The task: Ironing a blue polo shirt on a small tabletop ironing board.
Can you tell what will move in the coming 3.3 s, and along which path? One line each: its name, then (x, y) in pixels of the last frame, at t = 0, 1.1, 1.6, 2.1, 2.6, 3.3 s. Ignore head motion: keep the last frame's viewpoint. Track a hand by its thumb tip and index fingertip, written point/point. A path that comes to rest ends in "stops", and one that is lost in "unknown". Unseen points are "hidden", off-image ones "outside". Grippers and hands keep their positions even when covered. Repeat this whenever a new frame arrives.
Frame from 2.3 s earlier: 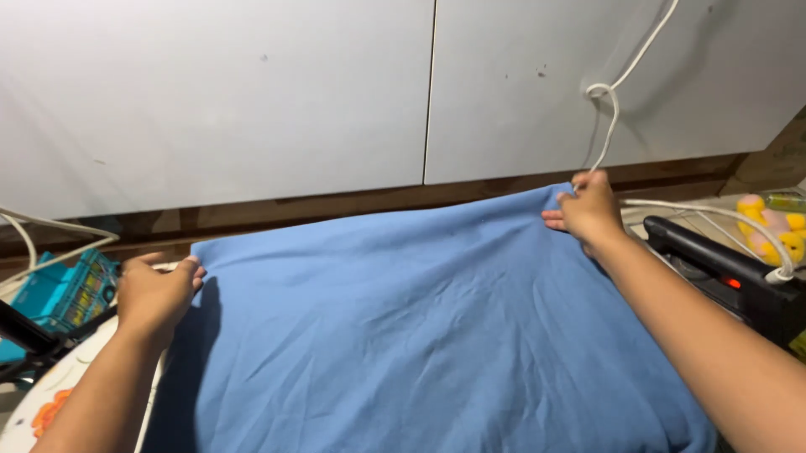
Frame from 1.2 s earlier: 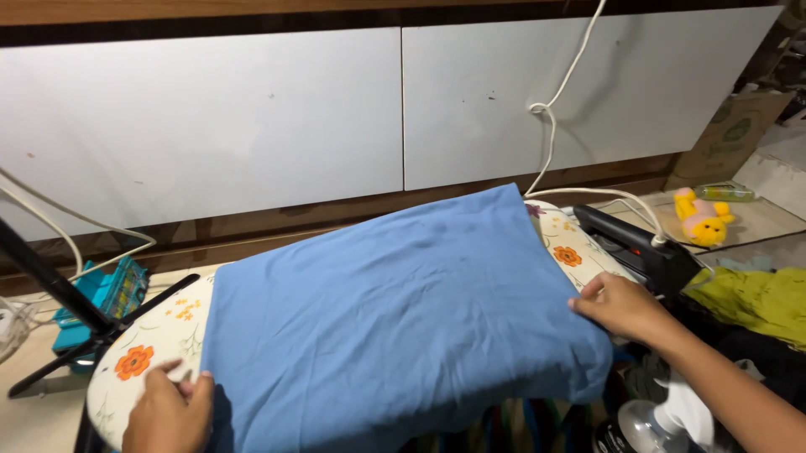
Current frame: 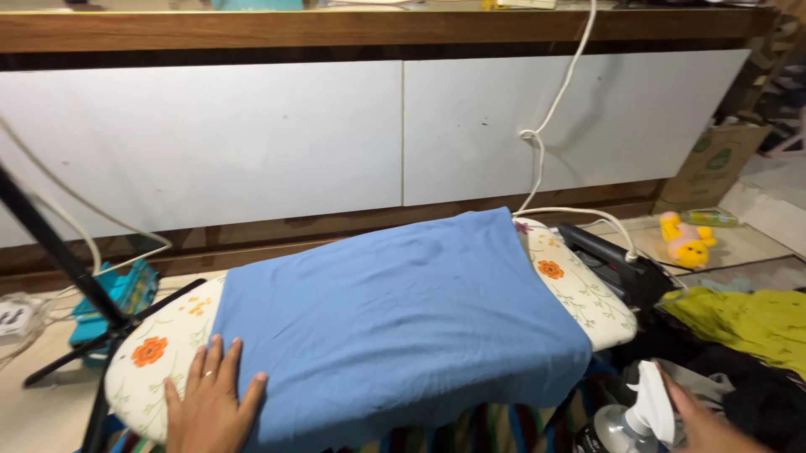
black corded iron: (613, 268) (613, 268) (613, 268) (609, 266) (644, 255) (402, 266)
spray bottle with white trigger: (633, 422) (401, 387) (608, 399) (618, 390) hidden hidden
left hand: (264, 378)/(233, 338) (188, 365)/(160, 348) (208, 368)/(176, 348) (208, 377)/(195, 357) (236, 355)/(202, 338) (230, 280)/(216, 294)
right hand: (644, 430)/(643, 362) (386, 353)/(388, 363) (579, 390)/(607, 374) (587, 243)/(587, 237) (624, 220)/(615, 206) (381, 242)/(366, 225)

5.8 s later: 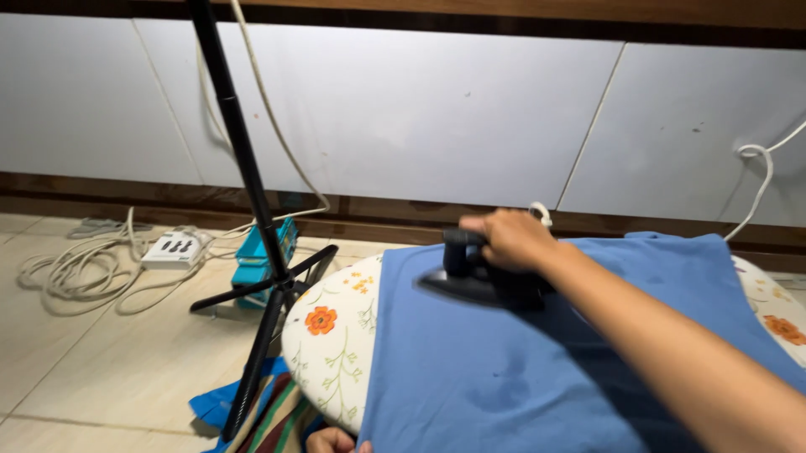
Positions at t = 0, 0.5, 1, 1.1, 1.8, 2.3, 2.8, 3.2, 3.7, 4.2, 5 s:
black corded iron: (489, 273) (515, 306) (538, 397) (540, 395) (713, 419) (703, 295) (703, 316) (662, 329) (767, 344) (707, 408) (538, 398)
right hand: (493, 249)/(467, 230) (511, 271)/(499, 257) (540, 366)/(517, 350) (544, 362)/(526, 350) (735, 397)/(696, 367) (716, 276)/(685, 245) (710, 290)/(693, 269) (670, 304)/(638, 281) (779, 315)/(743, 285) (706, 379)/(699, 361) (539, 359)/(522, 347)

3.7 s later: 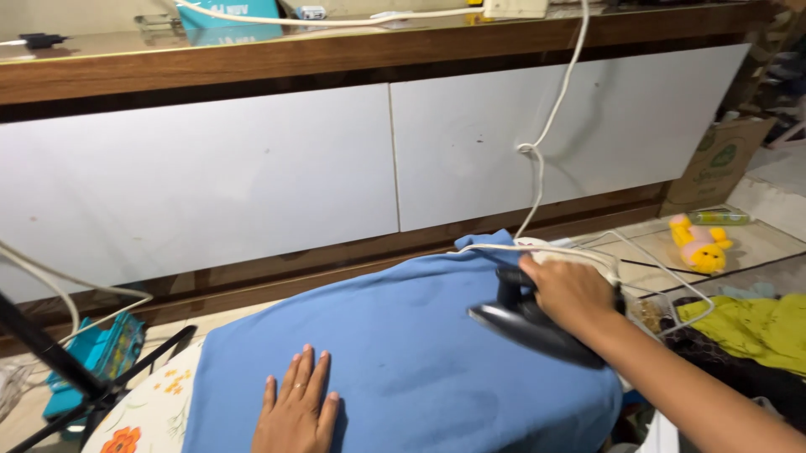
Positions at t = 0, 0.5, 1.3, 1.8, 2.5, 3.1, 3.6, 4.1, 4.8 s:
black corded iron: (544, 317) (486, 405) outside outside (228, 382) outside (372, 301) (501, 367) (502, 294)
left hand: (333, 395)/(323, 350) (289, 396)/(277, 349) (149, 426)/(128, 380) outside/(83, 406) (60, 452)/(96, 398) (111, 442)/(105, 399) (163, 433)/(132, 395) (213, 430)/(179, 380) unknown
right hand: (545, 290)/(519, 271) (486, 376)/(473, 362) (332, 416)/(314, 410) (246, 450)/(231, 441) (232, 344)/(218, 340) (328, 451)/(304, 443) (378, 274)/(355, 254) (503, 328)/(479, 312) (484, 255)/(486, 262)

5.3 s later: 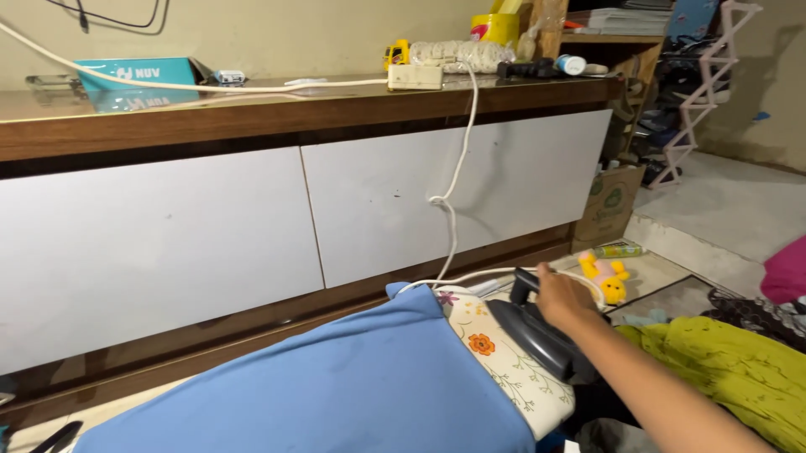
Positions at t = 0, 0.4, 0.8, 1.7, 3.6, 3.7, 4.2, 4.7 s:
blue polo shirt: (327, 390) (327, 390) (327, 390) (295, 404) (320, 416) (317, 417) (288, 433) (288, 433)
black corded iron: (539, 330) (545, 320) (541, 315) (546, 315) (546, 315) (546, 315) (525, 298) (435, 372)
right hand: (542, 286)/(543, 272) (540, 293)/(549, 271) (516, 293)/(517, 286) (423, 284)/(428, 280) (503, 392)/(518, 392) (500, 371)/(513, 370) (516, 299)/(511, 279) (424, 357)/(403, 333)

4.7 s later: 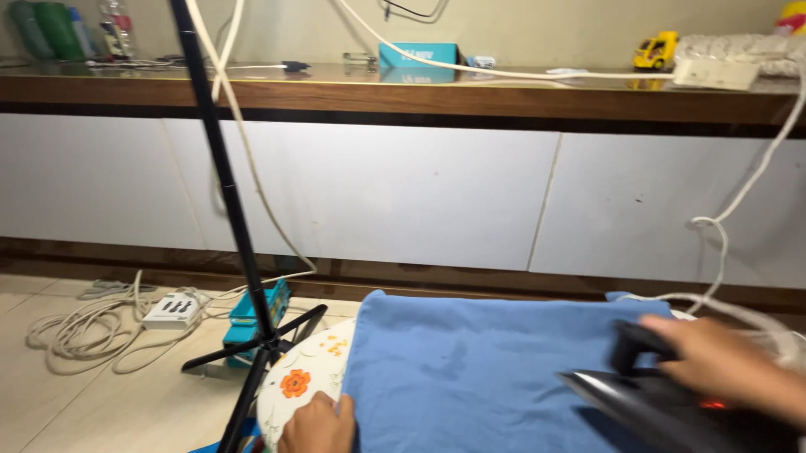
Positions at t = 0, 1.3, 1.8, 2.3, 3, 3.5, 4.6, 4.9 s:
black corded iron: (661, 390) (427, 400) (447, 422) (445, 328) (391, 356) (372, 377) (554, 347) (562, 376)
left hand: (344, 392)/(329, 404) (333, 383)/(325, 395) (334, 387)/(327, 396) (330, 387)/(322, 396) (298, 399)/(280, 388) (254, 355)/(242, 344) (397, 366)/(384, 329) (390, 369)/(381, 331)
right hand: (668, 369)/(642, 337) (415, 354)/(401, 343) (445, 384)/(423, 365) (435, 306)/(427, 290) (384, 322)/(371, 313) (360, 339)/(345, 332) (552, 322)/(538, 301) (567, 345)/(539, 327)

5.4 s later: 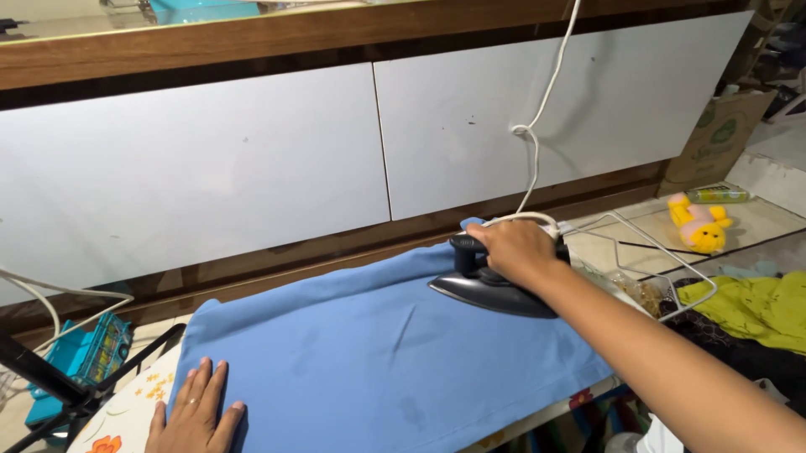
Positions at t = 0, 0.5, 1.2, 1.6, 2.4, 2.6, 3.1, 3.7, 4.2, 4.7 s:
black corded iron: (497, 279) (541, 396) (409, 343) (377, 382) (526, 320) (523, 307) (290, 345) (370, 409) (443, 332) (370, 363)
left hand: (238, 404)/(219, 362) (236, 403)/(216, 362) (205, 394)/(176, 354) (205, 397)/(179, 356) (205, 402)/(184, 360) (204, 399)/(182, 359) (175, 401)/(131, 358) (193, 406)/(177, 365) (252, 391)/(249, 395) outside
right hand: (490, 258)/(475, 245) (549, 368)/(524, 350) (401, 316)/(385, 305) (380, 349)/(348, 337) (525, 275)/(509, 256) (519, 255)/(512, 242) (281, 311)/(265, 304) (371, 380)/(329, 355) (442, 296)/(415, 272) (372, 332)/(342, 303)

